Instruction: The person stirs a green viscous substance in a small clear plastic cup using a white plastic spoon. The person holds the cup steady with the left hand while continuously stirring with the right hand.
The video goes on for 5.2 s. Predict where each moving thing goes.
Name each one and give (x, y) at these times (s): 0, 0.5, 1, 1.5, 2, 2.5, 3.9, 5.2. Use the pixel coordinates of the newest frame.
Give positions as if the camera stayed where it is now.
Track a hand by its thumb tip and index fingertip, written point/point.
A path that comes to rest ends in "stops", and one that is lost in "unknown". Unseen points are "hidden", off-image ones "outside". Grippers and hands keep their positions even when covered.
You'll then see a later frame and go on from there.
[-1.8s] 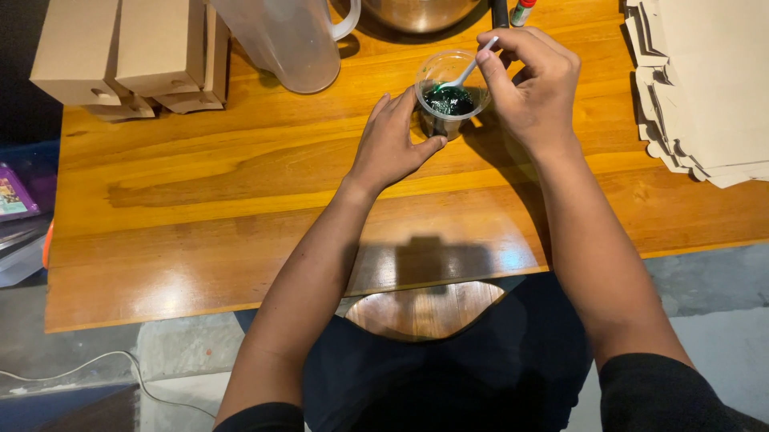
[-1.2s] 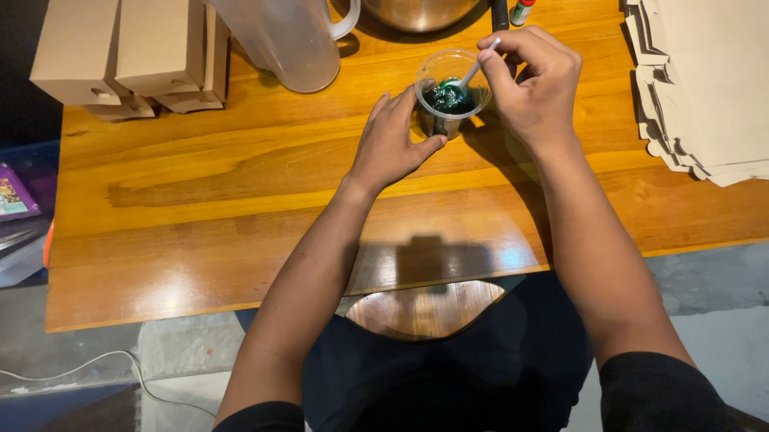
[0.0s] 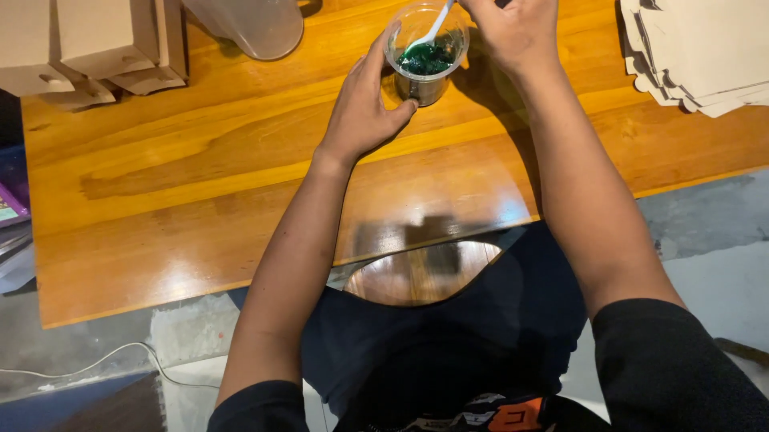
white plastic spoon: hidden hidden hidden (440, 18) (445, 32) (428, 30) (429, 29) (447, 26)

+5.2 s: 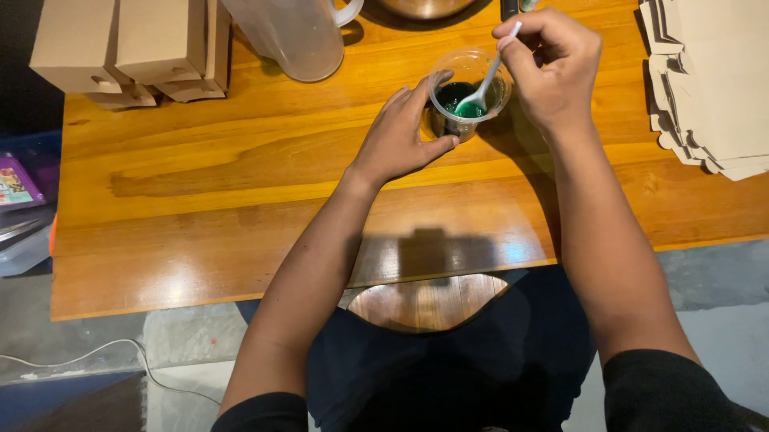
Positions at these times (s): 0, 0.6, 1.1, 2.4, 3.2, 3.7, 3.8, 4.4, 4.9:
white plastic spoon: (490, 73) (488, 69) (483, 73) (486, 78) (479, 67) (490, 58) (492, 57) (488, 67) (484, 61)
right hand: (505, 34)/(498, 33) (497, 38)/(491, 38) (502, 34)/(498, 26) (497, 42)/(491, 42) (494, 36)/(490, 32) (515, 20)/(509, 9) (519, 18)/(513, 10) (517, 26)/(509, 20) (515, 22)/(507, 14)

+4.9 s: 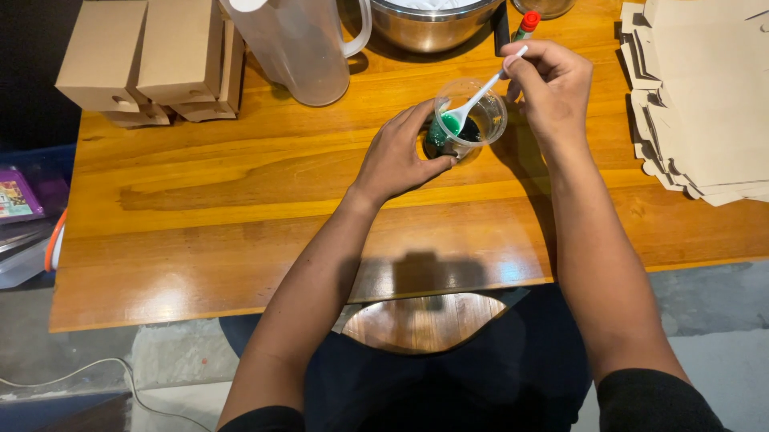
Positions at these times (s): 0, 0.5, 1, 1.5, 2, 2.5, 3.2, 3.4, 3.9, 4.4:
right hand: (509, 59)/(502, 52) (509, 59)/(503, 55) (515, 52)/(509, 49) (531, 49)/(522, 41) (523, 51)/(516, 44) (512, 58)/(507, 58) (514, 53)/(514, 61) (517, 54)/(515, 59) (516, 51)/(508, 53) (517, 51)/(504, 56)

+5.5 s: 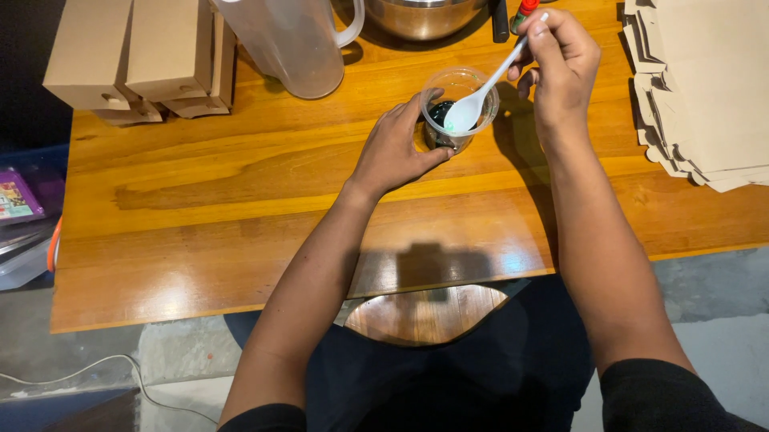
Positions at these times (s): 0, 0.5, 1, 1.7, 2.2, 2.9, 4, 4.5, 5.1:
white plastic spoon: (490, 83) (483, 88) (476, 88) (480, 86) (477, 84) (472, 83) (469, 85) (473, 94) (470, 87)
right hand: (534, 24)/(520, 33) (520, 33)/(510, 39) (516, 34)/(504, 40) (502, 52)/(488, 59) (497, 52)/(484, 58) (490, 51)/(479, 49) (472, 70)/(477, 62) (487, 66)/(480, 66) (490, 58)/(493, 48)

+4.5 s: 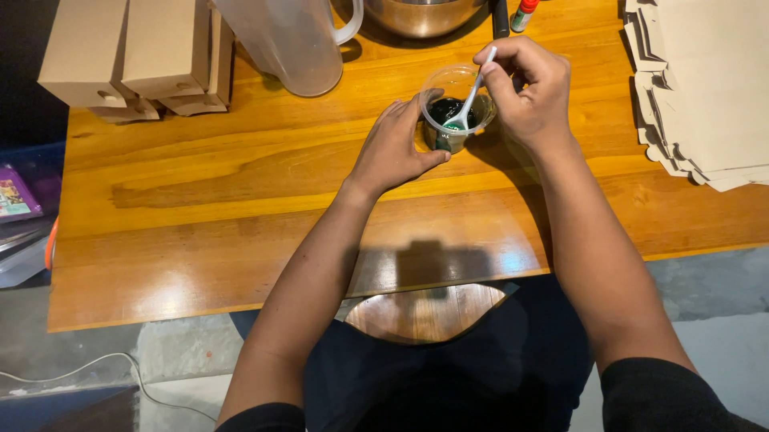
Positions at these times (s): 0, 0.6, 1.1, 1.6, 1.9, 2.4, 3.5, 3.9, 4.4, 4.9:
right hand: (487, 62)/(481, 62) (491, 55)/(494, 45) (491, 53)/(497, 47) (482, 59)/(484, 49) (489, 64)/(483, 62) (485, 64)/(480, 57) (474, 72)/(472, 59) (462, 76)/(463, 62) (479, 61)/(476, 47) (482, 65)/(473, 64)

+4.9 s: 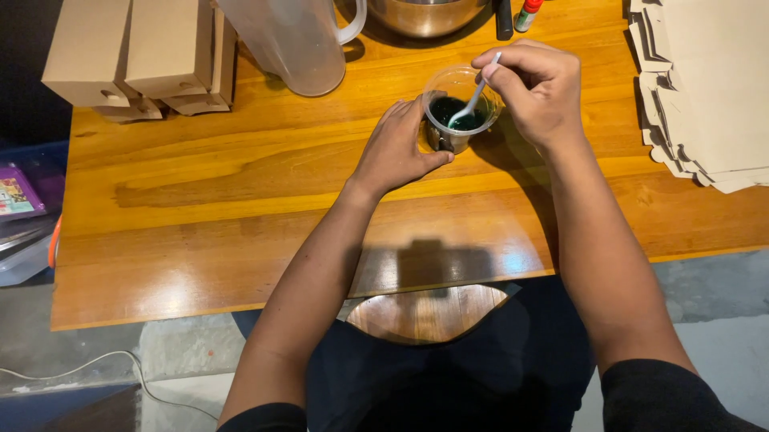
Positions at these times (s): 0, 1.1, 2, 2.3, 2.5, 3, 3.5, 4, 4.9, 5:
right hand: (486, 65)/(477, 64) (479, 62)/(479, 57) (483, 60)/(484, 56) (479, 67)/(478, 68) (481, 62)/(481, 59) (487, 66)/(485, 68) (485, 66)/(481, 57) (485, 60)/(482, 54) (490, 55)/(488, 49) (495, 52)/(490, 47)

